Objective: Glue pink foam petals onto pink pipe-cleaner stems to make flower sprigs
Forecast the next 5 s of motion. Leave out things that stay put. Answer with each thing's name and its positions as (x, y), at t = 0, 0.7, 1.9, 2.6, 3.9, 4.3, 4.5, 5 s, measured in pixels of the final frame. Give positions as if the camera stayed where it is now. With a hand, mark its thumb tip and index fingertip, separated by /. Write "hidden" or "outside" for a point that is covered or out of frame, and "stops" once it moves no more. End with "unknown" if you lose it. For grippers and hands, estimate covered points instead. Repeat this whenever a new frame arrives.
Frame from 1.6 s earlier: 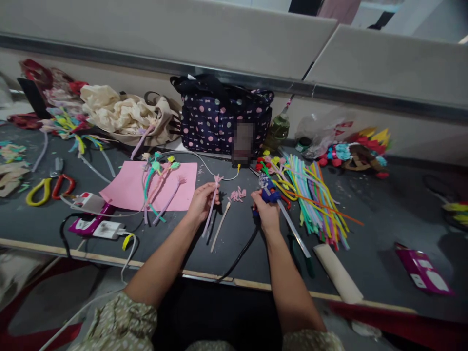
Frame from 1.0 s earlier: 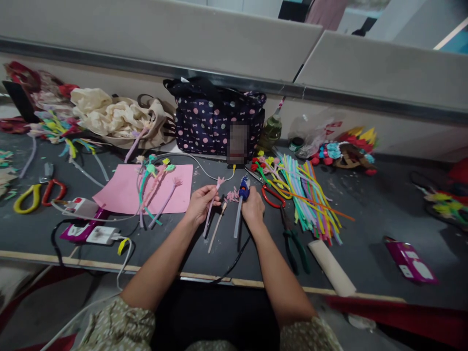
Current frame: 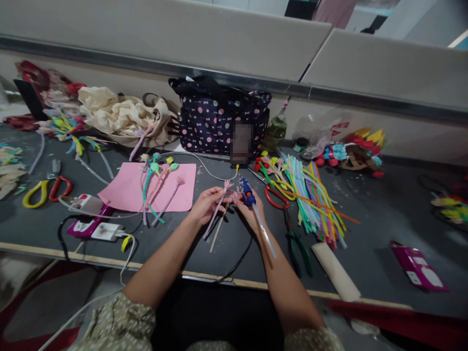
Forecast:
blue hot glue gun: (248, 193) (261, 191) (252, 194) (251, 195) (257, 191) (260, 191) stops
pink pipe-cleaner flower stem: (217, 208) (217, 214) (214, 217) (213, 217) (217, 215) (218, 214) (219, 211) (214, 203)
left hand: (226, 192)/(225, 193) (230, 199)/(228, 201) (232, 203)/(231, 205) (232, 204)/(231, 206) (231, 201)/(232, 204) (234, 202)/(230, 204) (231, 198)/(228, 201) (223, 190)/(219, 192)
right hand: (237, 200)/(240, 198) (244, 196)/(248, 195) (240, 200)/(244, 200) (240, 201)/(244, 199) (243, 195)/(245, 195) (246, 194)/(247, 193) (249, 192)/(247, 193) (251, 191)/(244, 198)

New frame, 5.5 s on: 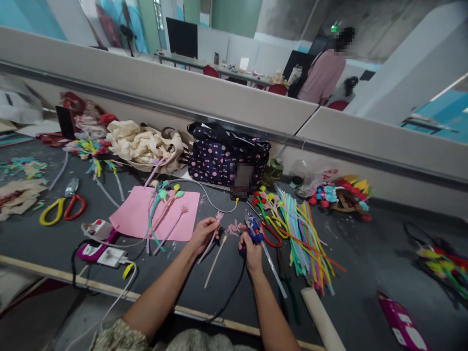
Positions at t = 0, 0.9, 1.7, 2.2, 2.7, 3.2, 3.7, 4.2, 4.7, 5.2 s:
blue hot glue gun: (264, 240) (280, 261) (337, 345) (274, 291) (257, 276) (257, 269) (258, 265) (261, 269) (263, 271) (259, 269)
pink pipe-cleaner flower stem: (211, 237) (172, 231) (220, 286) (211, 277) (218, 264) (215, 269) (217, 267) (222, 254) (223, 255) (220, 269)
left hand: (220, 224)/(217, 226) (188, 207)/(185, 205) (250, 269)/(242, 254) (226, 263)/(221, 259) (228, 249)/(224, 253) (230, 242)/(225, 249) (234, 243)/(226, 250) (231, 242)/(228, 251) (233, 243)/(230, 245) (236, 245)/(229, 250)

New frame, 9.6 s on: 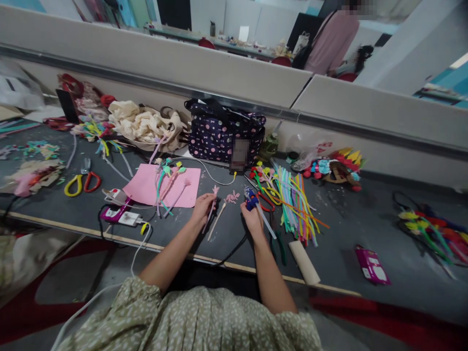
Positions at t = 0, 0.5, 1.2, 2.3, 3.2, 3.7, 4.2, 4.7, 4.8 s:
blue hot glue gun: (251, 200) (240, 194) (252, 199) (256, 201) (249, 198) (248, 198) stops
pink pipe-cleaner flower stem: (211, 209) (209, 209) (215, 213) (219, 216) stops
left hand: (218, 196)/(215, 198) (216, 198)/(213, 200) (223, 198)/(221, 200) (230, 205)/(226, 208) (231, 208)/(227, 211) stops

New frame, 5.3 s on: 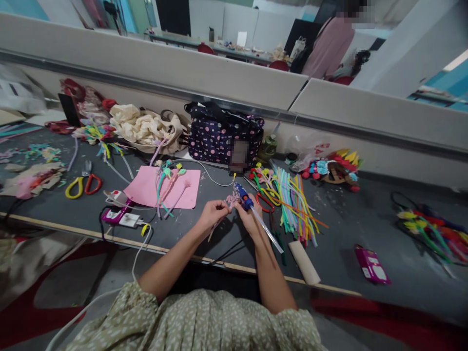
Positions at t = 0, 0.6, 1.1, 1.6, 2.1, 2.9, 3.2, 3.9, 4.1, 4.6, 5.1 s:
blue hot glue gun: (244, 197) (243, 197) (244, 197) (244, 197) (262, 198) (261, 207) (261, 205) (240, 211) stops
pink pipe-cleaner flower stem: (220, 216) (220, 217) (221, 216) (221, 217) (219, 215) (218, 215) stops
left hand: (230, 212)/(230, 213) (231, 212)/(230, 213) (231, 211)/(231, 213) (231, 212)/(231, 213) (232, 206)/(229, 209) (227, 201)/(225, 206) (222, 198)/(220, 202) (220, 196)/(218, 199) (221, 197)/(220, 201) stops
right hand: (237, 203)/(239, 202) (237, 204)/(239, 203) (237, 204)/(239, 202) (237, 203)/(240, 202) (248, 199)/(250, 200) (249, 208)/(251, 208) (249, 206)/(250, 207) (231, 216)/(233, 216) stops

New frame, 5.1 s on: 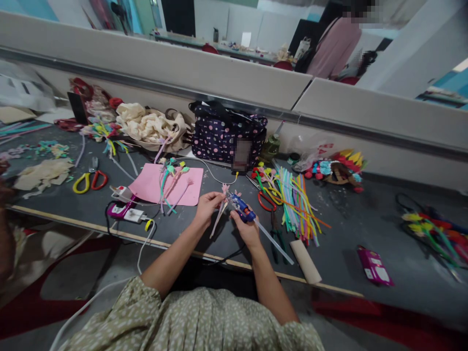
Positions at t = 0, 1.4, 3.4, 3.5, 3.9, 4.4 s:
blue hot glue gun: (243, 208) (244, 209) (254, 200) (251, 198) (239, 192) (235, 192)
pink pipe-cleaner flower stem: (219, 209) (221, 209) (211, 207) (211, 207) (206, 202) (204, 196)
left hand: (227, 195)/(226, 199) (229, 195)/(227, 198) (218, 194)/(216, 196) (217, 194)/(216, 196) (212, 189)/(211, 191) (211, 182)/(210, 184)
right hand: (233, 211)/(235, 212) (233, 212)/(237, 212) (246, 203)/(248, 204) (244, 201)/(246, 201) (233, 196)/(238, 195) (231, 198)/(236, 194)

